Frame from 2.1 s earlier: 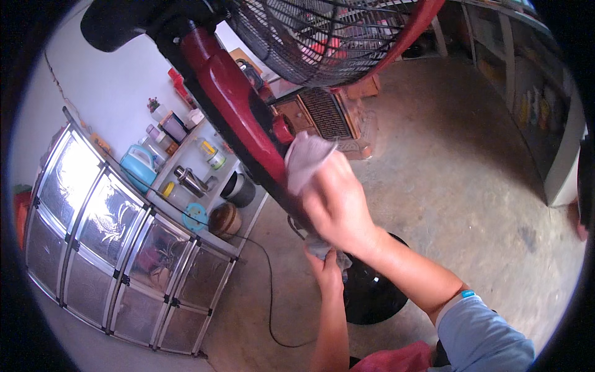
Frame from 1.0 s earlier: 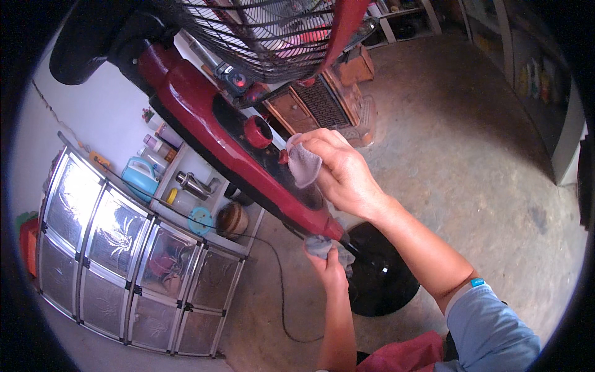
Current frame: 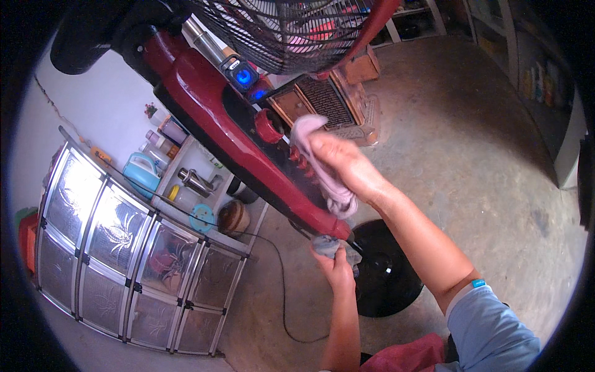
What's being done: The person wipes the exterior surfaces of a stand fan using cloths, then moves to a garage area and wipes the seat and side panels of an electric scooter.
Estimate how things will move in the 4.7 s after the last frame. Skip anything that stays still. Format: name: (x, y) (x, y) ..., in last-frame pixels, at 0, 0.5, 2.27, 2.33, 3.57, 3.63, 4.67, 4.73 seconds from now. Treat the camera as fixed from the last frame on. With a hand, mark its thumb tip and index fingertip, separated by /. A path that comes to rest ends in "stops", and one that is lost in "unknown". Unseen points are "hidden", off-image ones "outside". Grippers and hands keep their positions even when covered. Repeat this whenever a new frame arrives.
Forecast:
pale pink cloth: (320, 167) (352, 241) (311, 170) (310, 168) (323, 220) (325, 226) (348, 242) (332, 225)
grey cloth: (329, 247) (327, 247) (259, 230) (261, 231) (255, 237) (262, 240) (331, 265) (327, 265)
left hand: (341, 246)/(316, 237) (337, 248)/(320, 238) (238, 207)/(242, 192) (238, 207)/(242, 193) (273, 222)/(250, 215) (281, 226)/(251, 220) (325, 280)/(332, 262) (324, 283)/(329, 264)
right hand: (315, 145)/(302, 153) (349, 220)/(344, 222) (322, 200)/(313, 175) (322, 198)/(312, 174) (326, 197)/(320, 188) (328, 206)/(324, 198) (348, 235)/(342, 230) (339, 231)/(332, 225)

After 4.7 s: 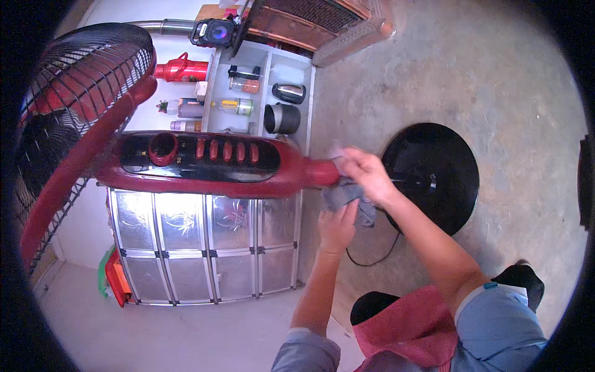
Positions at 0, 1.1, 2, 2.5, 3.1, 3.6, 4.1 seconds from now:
pale pink cloth: (340, 158) (378, 155) (361, 150) (430, 154) (443, 177) (441, 190) (399, 154)
grey cloth: (350, 199) (360, 195) (353, 194) (404, 198) (421, 201) (410, 201) (378, 186)
left hand: (351, 219)/(350, 199) (367, 194)/(353, 184) (373, 186)/(366, 176) (415, 195)/(401, 185) (423, 216)/(419, 202) (411, 203)/(406, 195) (392, 186)/(380, 176)
right hand: (349, 164)/(342, 157) (375, 167)/(372, 153) (376, 173)/(368, 155) (422, 183)/(427, 159) (448, 196)/(443, 182) (437, 183)/(436, 177) (399, 175)/(397, 155)

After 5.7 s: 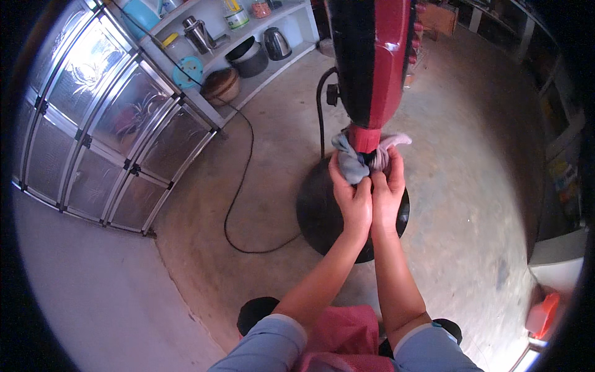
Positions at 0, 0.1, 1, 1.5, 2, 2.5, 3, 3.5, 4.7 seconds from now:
pale pink cloth: (387, 151) (388, 161) (370, 172) (363, 194) (359, 186) (370, 160) (374, 153) (375, 153) (374, 174)
grey cloth: (351, 162) (356, 170) (346, 182) (342, 202) (341, 202) (342, 174) (337, 167) (337, 166) (341, 178)
left hand: (365, 180)/(344, 156) (363, 184)/(348, 163) (356, 192)/(339, 173) (354, 206)/(344, 193) (353, 204)/(347, 190) (358, 184)/(350, 165) (355, 179)/(347, 162) (354, 178)/(344, 159) (354, 185)/(347, 172)
right hand: (377, 176)/(387, 152) (377, 182)/(385, 163) (362, 190)/(368, 172) (354, 205)/(360, 193) (357, 200)/(358, 186) (362, 180)/(368, 160) (362, 176)/(375, 152) (360, 175)/(373, 152) (358, 184)/(370, 169)

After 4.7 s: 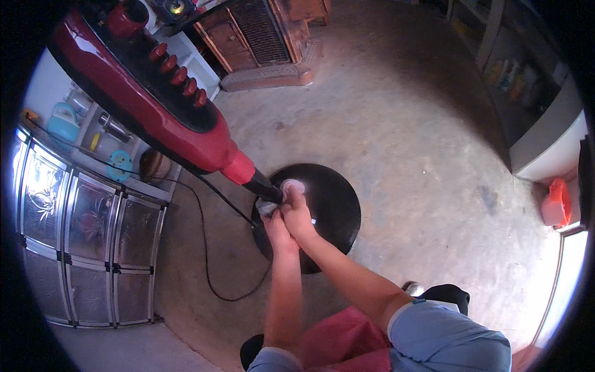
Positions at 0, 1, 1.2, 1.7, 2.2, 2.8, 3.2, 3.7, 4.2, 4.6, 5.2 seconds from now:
pale pink cloth: (292, 188) (274, 188) (290, 186) (282, 180) (286, 186) (287, 190) (261, 181) (242, 174) (286, 196) (294, 198) (314, 216)
grey cloth: (267, 206) (256, 205) (271, 207) (249, 202) (261, 205) (265, 207) (237, 198) (212, 200) (264, 208) (271, 214) (292, 237)
left hand: (280, 207)/(271, 198) (268, 205)/(259, 198) (272, 205)/(261, 197) (254, 202)/(239, 191) (258, 204)/(251, 195) (264, 201)/(257, 193) (262, 202)/(249, 189) (237, 202)/(235, 191) (279, 211)/(262, 198) (282, 213)/(266, 203) (305, 246)/(295, 235)
right hand: (282, 205)/(288, 185) (279, 204)/(272, 190) (289, 196)/(286, 188) (280, 193)/(272, 173) (281, 192)/(276, 184) (280, 194)/(274, 187) (266, 196)/(256, 184) (261, 188)/(245, 180) (288, 208)/(283, 197) (290, 208)/(286, 199) (312, 241)/(308, 225)

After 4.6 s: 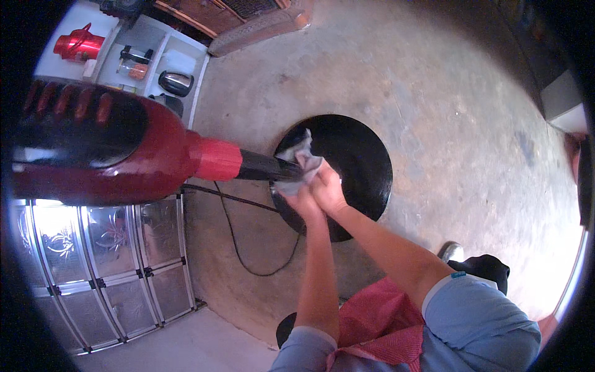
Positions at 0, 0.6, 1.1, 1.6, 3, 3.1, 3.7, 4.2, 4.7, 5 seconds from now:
pale pink cloth: (309, 163) (337, 175) (369, 152) (339, 190) (312, 147) (305, 154) (332, 127) (355, 190) (359, 196) (374, 168)
grey cloth: (287, 184) (317, 202) (303, 201) (313, 192) (309, 206) (315, 204) (308, 205) (327, 201) (335, 205) (318, 205)
left hand: (299, 181)/(279, 172) (333, 209)/(319, 199) (316, 215)/(302, 204) (310, 204)/(305, 197) (320, 209)/(299, 205) (323, 208)/(301, 205) (319, 208)/(299, 204) (332, 218)/(329, 201) (345, 226)/(339, 208) (329, 219)/(320, 204)
right hand: (306, 176)/(300, 166) (339, 204)/(332, 186) (367, 178)/(365, 160) (346, 180)/(346, 166) (313, 160)/(308, 157) (304, 166)/(299, 166) (334, 143)/(328, 128) (364, 207)/(354, 195) (365, 211)/(357, 196) (377, 185)/(372, 171)

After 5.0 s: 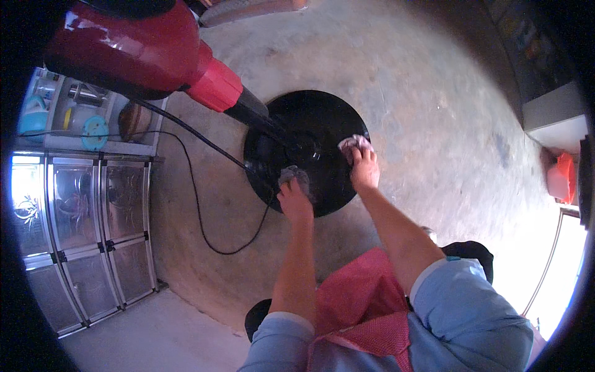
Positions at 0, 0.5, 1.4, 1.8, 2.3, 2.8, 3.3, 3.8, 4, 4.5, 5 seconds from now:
pale pink cloth: (354, 147) (313, 153) (272, 114) (258, 100) (280, 113) (287, 126) (292, 137) (309, 142) (304, 153) (266, 113) (272, 114)
grey cloth: (294, 179) (286, 166) (242, 134) (225, 132) (255, 142) (261, 150) (280, 159) (294, 163) (289, 167) (233, 133) (248, 137)
left hand: (304, 195)/(296, 178) (286, 169)/(278, 159) (257, 139)/(236, 123) (250, 140)/(227, 120) (260, 141)/(262, 129) (272, 151)/(261, 140) (296, 155)/(287, 145) (302, 164)/(292, 154) (310, 172)/(298, 162) (250, 140)/(241, 123) (258, 137)/(261, 121)
right hand: (356, 164)/(351, 150) (316, 152)/(311, 139) (278, 130)/(272, 97) (266, 141)/(265, 94) (275, 143)/(282, 110) (287, 155)/(289, 126) (299, 156)/(296, 140) (310, 160)/(311, 146) (312, 170)/(308, 158) (272, 140)/(267, 102) (271, 143)/(274, 104)

